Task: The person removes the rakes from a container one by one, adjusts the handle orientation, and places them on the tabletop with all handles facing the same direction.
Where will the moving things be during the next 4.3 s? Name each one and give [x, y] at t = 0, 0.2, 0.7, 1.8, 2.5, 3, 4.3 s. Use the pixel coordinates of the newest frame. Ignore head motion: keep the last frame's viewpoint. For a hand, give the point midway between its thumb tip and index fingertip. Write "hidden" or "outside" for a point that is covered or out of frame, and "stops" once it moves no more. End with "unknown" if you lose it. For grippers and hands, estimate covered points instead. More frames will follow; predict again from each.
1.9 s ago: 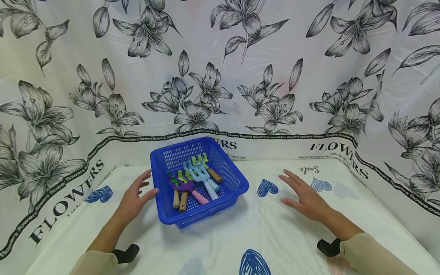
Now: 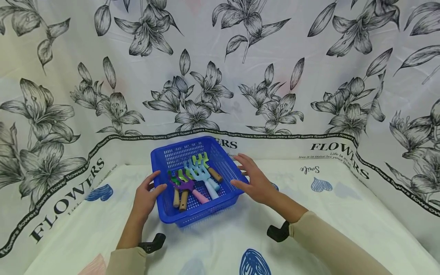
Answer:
light blue plastic rake: [206, 182] [206, 182] [206, 182] [206, 182] [206, 181] [205, 176] [225, 150]
right hand: [227, 169] [222, 167] [207, 167] [196, 182] [197, 189] [199, 182] [219, 158]

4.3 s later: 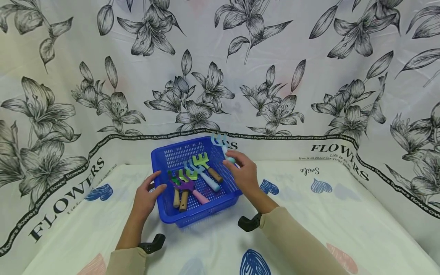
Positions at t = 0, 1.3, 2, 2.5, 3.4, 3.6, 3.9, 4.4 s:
light blue plastic rake: [226, 150] [251, 171] [250, 177] [250, 177] [248, 173] stops
right hand: [220, 158] [247, 175] [245, 188] [245, 189] [253, 165] [249, 159] [237, 157] [219, 156]

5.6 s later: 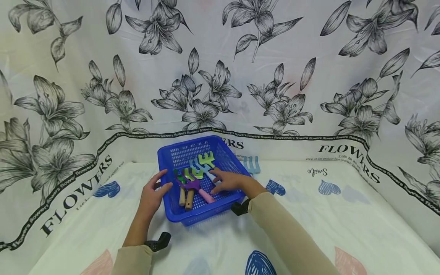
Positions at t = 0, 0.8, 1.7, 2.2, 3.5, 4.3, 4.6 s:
light blue plastic rake: [210, 176] [209, 174] [211, 166] [212, 165] [224, 152] [252, 150] [263, 155]
right hand: [204, 182] [204, 185] [213, 165] [215, 163] [237, 152] [265, 157] [273, 162]

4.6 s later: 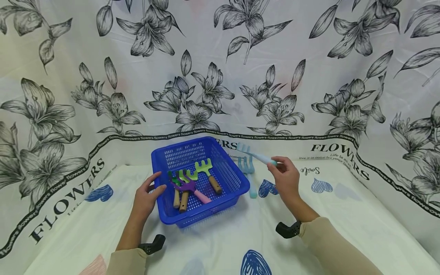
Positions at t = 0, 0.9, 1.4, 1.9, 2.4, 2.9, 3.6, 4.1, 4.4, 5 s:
light blue plastic rake: [256, 155] [270, 171] [268, 175] stops
right hand: [266, 161] [273, 180] [270, 187] [268, 191] [267, 191] [267, 181] [249, 165] [231, 161] [219, 162] [207, 167]

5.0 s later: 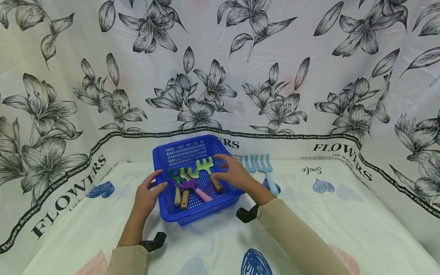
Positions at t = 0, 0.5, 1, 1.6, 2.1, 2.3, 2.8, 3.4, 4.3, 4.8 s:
lime green rake with wooden handle: [210, 174] [210, 174] [210, 174] [211, 172] [212, 168] [213, 168] [214, 168] [223, 157] [253, 153] [273, 162]
right hand: [208, 166] [201, 179] [201, 189] [203, 183] [204, 174] [205, 173] [209, 166] [227, 156] [260, 156] [278, 165]

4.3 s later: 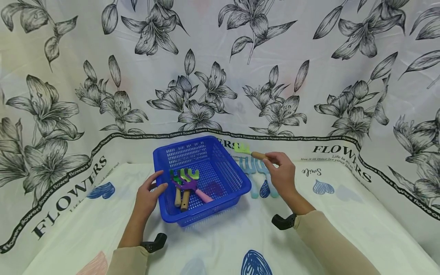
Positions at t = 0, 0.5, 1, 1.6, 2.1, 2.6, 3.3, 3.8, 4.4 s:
lime green rake with wooden handle: [253, 154] [273, 163] [287, 169] [286, 172] [285, 173] [285, 173] [281, 172] stops
right hand: [261, 158] [278, 166] [288, 173] [290, 181] [289, 184] [289, 185] [283, 169] [264, 162] [229, 158]

